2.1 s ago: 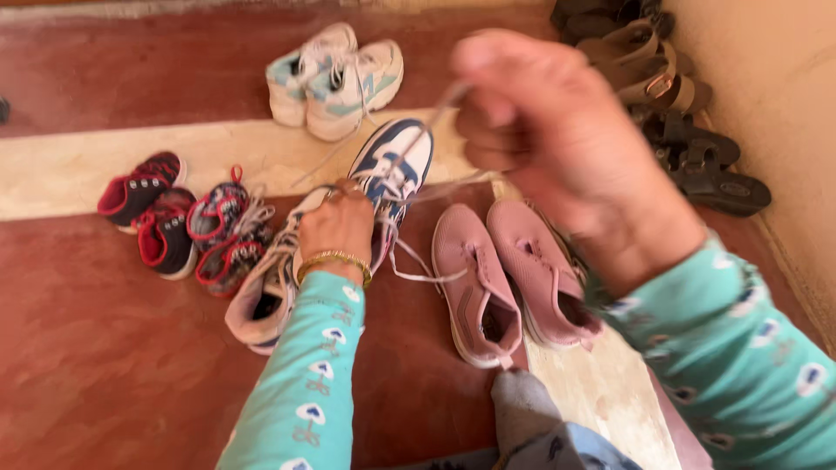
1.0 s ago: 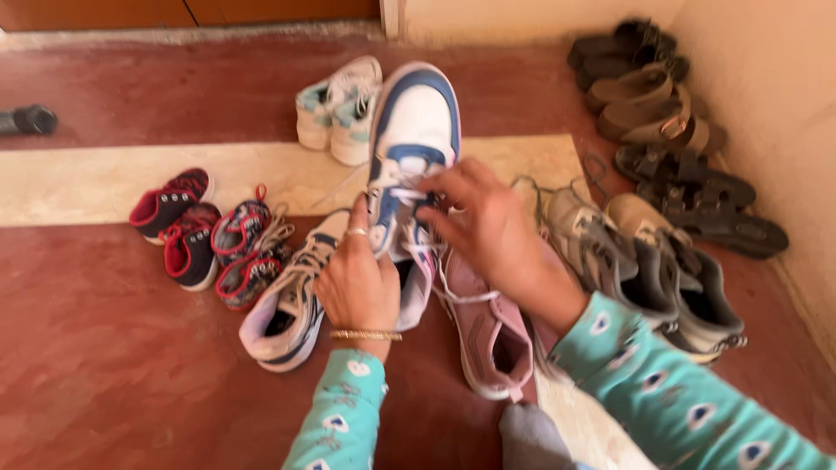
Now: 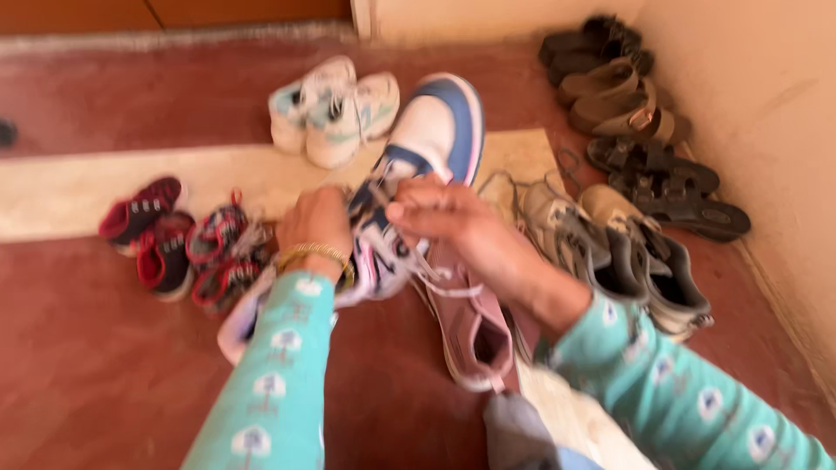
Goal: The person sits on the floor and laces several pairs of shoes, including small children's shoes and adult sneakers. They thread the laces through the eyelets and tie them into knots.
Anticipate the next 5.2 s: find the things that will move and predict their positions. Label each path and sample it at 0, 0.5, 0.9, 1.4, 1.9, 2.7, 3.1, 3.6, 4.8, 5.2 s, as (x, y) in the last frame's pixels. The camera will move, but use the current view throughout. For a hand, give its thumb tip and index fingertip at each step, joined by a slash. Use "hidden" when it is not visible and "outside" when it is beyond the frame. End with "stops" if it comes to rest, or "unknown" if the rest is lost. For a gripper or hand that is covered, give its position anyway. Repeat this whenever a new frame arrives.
blue and white sneaker: (405, 176) (400, 198) (395, 208) (394, 211) (399, 207) (333, 215) (357, 180) (371, 177) (362, 195) (378, 174)
white shoelace: (398, 235) (409, 267) (389, 250) (408, 216) (396, 273) (325, 289) (387, 261) (375, 198) (398, 240) (396, 176)
left hand: (339, 201)/(344, 196) (348, 232)/(340, 221) (345, 237)/(344, 233) (341, 223)/(339, 223) (356, 229)/(354, 208) (299, 241)/(287, 231) (317, 211)/(309, 186) (332, 224)/(325, 207) (319, 201)/(311, 188) (323, 209)/(315, 196)
right hand: (397, 215)/(430, 239) (374, 216)/(375, 223) (375, 237)/(388, 245) (371, 264)/(369, 274) (378, 209)/(402, 226) (406, 299)/(408, 298) (411, 191)/(417, 182) (328, 269)/(356, 267) (381, 129)/(384, 162) (377, 161)/(365, 201)

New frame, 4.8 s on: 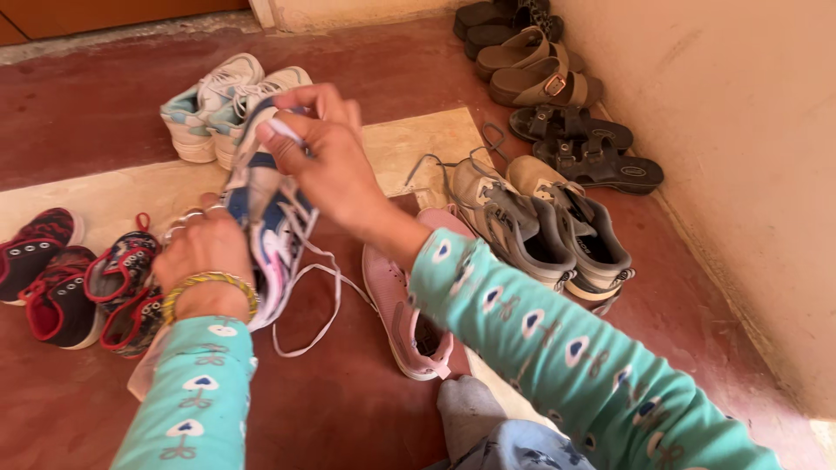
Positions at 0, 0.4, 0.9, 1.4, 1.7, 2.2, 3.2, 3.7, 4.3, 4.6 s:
blue and white sneaker: (268, 209) (284, 183) (284, 177) (341, 169) (346, 193) (312, 245) (321, 238) (293, 329) (298, 251) (319, 268)
white shoelace: (307, 255) (272, 193) (310, 268) (322, 185) (293, 207) (335, 264) (375, 233) (218, 178) (381, 221) (360, 213)
left hand: (216, 222)/(205, 208) (224, 230)/(214, 216) (230, 202)/(221, 180) (273, 194)/(270, 168) (283, 238)/(277, 219) (255, 262)/(254, 241) (275, 255)/(270, 252) (275, 259)/(276, 268) (271, 270)/(270, 275) (281, 270)/(275, 266)
right hand: (266, 137)/(278, 173) (245, 179)/(238, 226) (280, 201)/(296, 206) (336, 170)/(355, 189) (290, 198)/(314, 215) (356, 165)/(366, 158) (258, 189)/(255, 204) (161, 186)/(218, 198) (308, 250)/(321, 239) (299, 201)/(296, 220)

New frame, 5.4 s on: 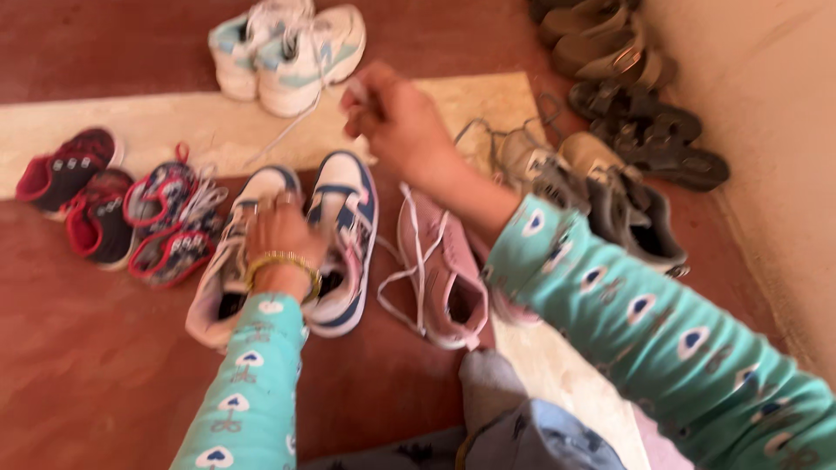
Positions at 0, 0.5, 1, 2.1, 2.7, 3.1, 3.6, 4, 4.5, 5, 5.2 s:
blue and white sneaker: (340, 238) (336, 237) (336, 235) (345, 216) (355, 199) (345, 197) (312, 179) stops
blue and white sneaker: (238, 255) (238, 255) (238, 255) (238, 255) (238, 255) (238, 255) (122, 275) (38, 291) (77, 310) outside outside
white shoelace: (408, 248) (398, 271) (394, 268) (388, 216) (402, 181) (399, 175) (354, 165) stops
white shoelace: (240, 225) (240, 225) (240, 225) (240, 225) (240, 225) (240, 225) (240, 225) (239, 250) (163, 318) (212, 268) (220, 261)
left hand: (323, 215)/(296, 204) (356, 286)/(317, 246) (355, 315)/(323, 293) (367, 280)/(335, 266) (377, 272)/(349, 249) (355, 276)/(328, 219) (214, 299)/(192, 254) (246, 280)/(228, 261) (62, 308)/(50, 316) (225, 304)/(187, 268) (224, 304)/(198, 267)
right hand: (351, 107)/(353, 103) (391, 244)/(388, 220) (400, 296)/(389, 280) (393, 307)/(387, 246) (395, 265)/(391, 236) (379, 255)/(391, 237) (292, 290)/(293, 248) (278, 290)/(256, 249) (284, 285)/(279, 247) (253, 274)/(218, 256) (258, 275)/(230, 257)

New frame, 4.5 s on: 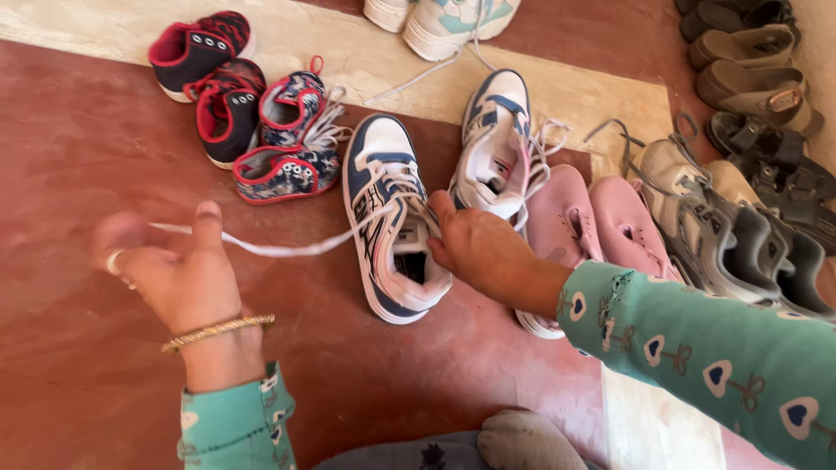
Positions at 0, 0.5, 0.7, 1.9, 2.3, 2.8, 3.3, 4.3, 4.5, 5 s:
blue and white sneaker: (494, 146) (494, 146) (494, 146) (494, 146) (494, 146) (494, 146) (494, 146) (474, 182) (456, 188) (495, 154)
blue and white sneaker: (392, 215) (382, 215) (389, 214) (381, 228) (339, 241) (325, 206) (392, 229) (370, 232) (376, 235) (392, 236)
white shoelace: (313, 245) (379, 210) (386, 208) (369, 210) (366, 223) (392, 215) (407, 188) (363, 231) (365, 233) (382, 233)
left hand: (237, 206)/(222, 210) (386, 249)/(367, 201) (381, 249)/(372, 203) (357, 229)/(352, 212) (326, 235)/(321, 223) (318, 220)/(314, 207) (362, 233)/(360, 223) (359, 248)/(338, 223) (364, 247)/(345, 226) (386, 250)/(355, 227)
right hand: (433, 246)/(439, 206) (418, 227)/(397, 198) (422, 228)/(406, 202) (394, 240)/(393, 231) (451, 253)/(434, 209) (479, 188)/(474, 150) (395, 101)/(406, 86) (473, 217)/(518, 170) (468, 232)/(491, 149) (474, 183)/(479, 140)

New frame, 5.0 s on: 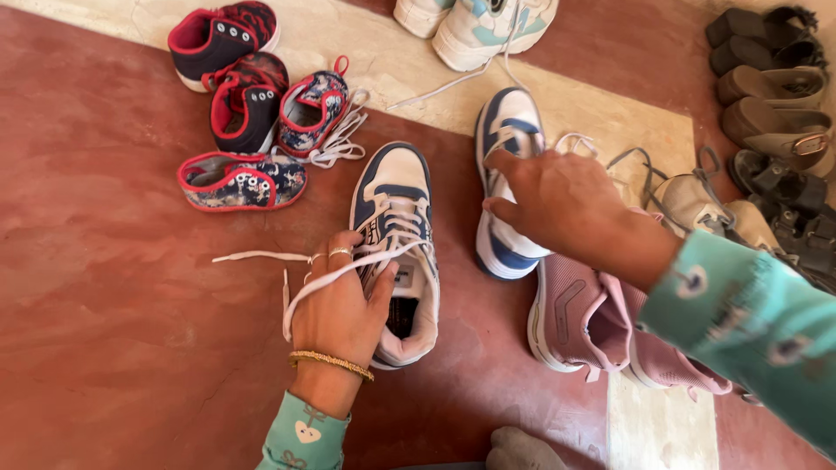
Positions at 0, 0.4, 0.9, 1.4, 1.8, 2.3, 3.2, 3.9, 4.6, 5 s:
blue and white sneaker: (512, 180) (471, 192) stops
blue and white sneaker: (396, 255) (391, 259) (390, 253) (376, 252) (373, 248) (368, 247) (375, 248) (369, 240) (394, 212) (391, 211)
white shoelace: (383, 245) (361, 219) (395, 219) (366, 225) (361, 216) (366, 224) (374, 226) (369, 214) stops
left hand: (388, 268)/(357, 240) (370, 250)/(342, 222) (378, 259)/(351, 245) (355, 245)/(347, 238) (344, 237)/(338, 234) (357, 261)/(342, 245) (358, 261)/(346, 249) (362, 253)/(351, 245) (347, 233)/(337, 228) (349, 228)/(340, 228)
right hand: (486, 206)/(495, 161) (395, 205)/(394, 186) (419, 178)/(421, 157) (389, 255)/(371, 229) (394, 253)/(360, 228) (406, 278)/(377, 240) (378, 296)/(379, 234) (377, 282)/(378, 236) (370, 296)/(374, 296) (351, 278)/(358, 273)

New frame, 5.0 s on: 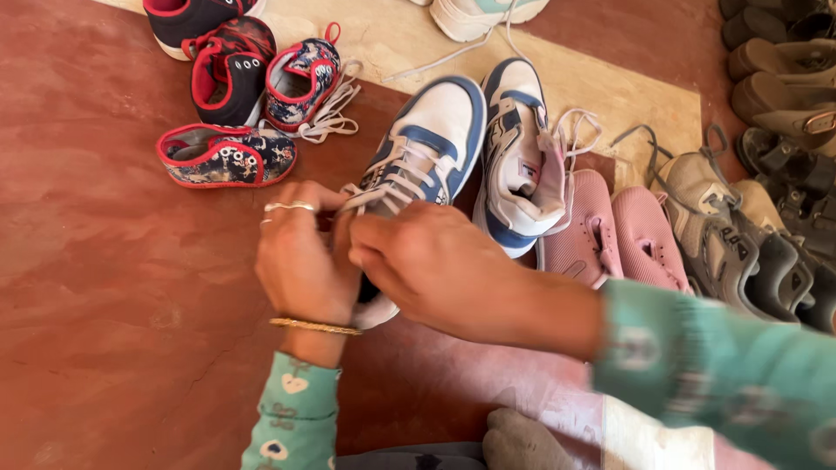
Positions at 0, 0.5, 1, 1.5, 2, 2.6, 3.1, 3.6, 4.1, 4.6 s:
blue and white sneaker: (405, 189) (392, 187) (404, 223) (395, 222) (394, 209) (391, 219) (402, 221) (401, 221) (380, 217) (415, 201)
white shoelace: (379, 193) (351, 208) (401, 216) (430, 229) (431, 208) (446, 211) (411, 207) (420, 204) (393, 201) (431, 197)
left hand: (360, 206)/(351, 205) (343, 211)/(329, 207) (361, 208)/(346, 216) (367, 215)/(347, 218) (396, 233)/(399, 195) (406, 227)/(399, 201) (411, 227)/(409, 228) (433, 229)/(435, 222) (411, 214)/(399, 221) (412, 212)/(426, 218)
right hand: (362, 259)/(370, 253) (381, 324)/(388, 314) (448, 301)/(436, 321) (488, 192)/(494, 181) (450, 241)/(458, 207) (475, 179)/(481, 158) (447, 227)/(475, 219) (448, 239)/(474, 244) (437, 237)/(445, 242) (461, 215)/(475, 216)

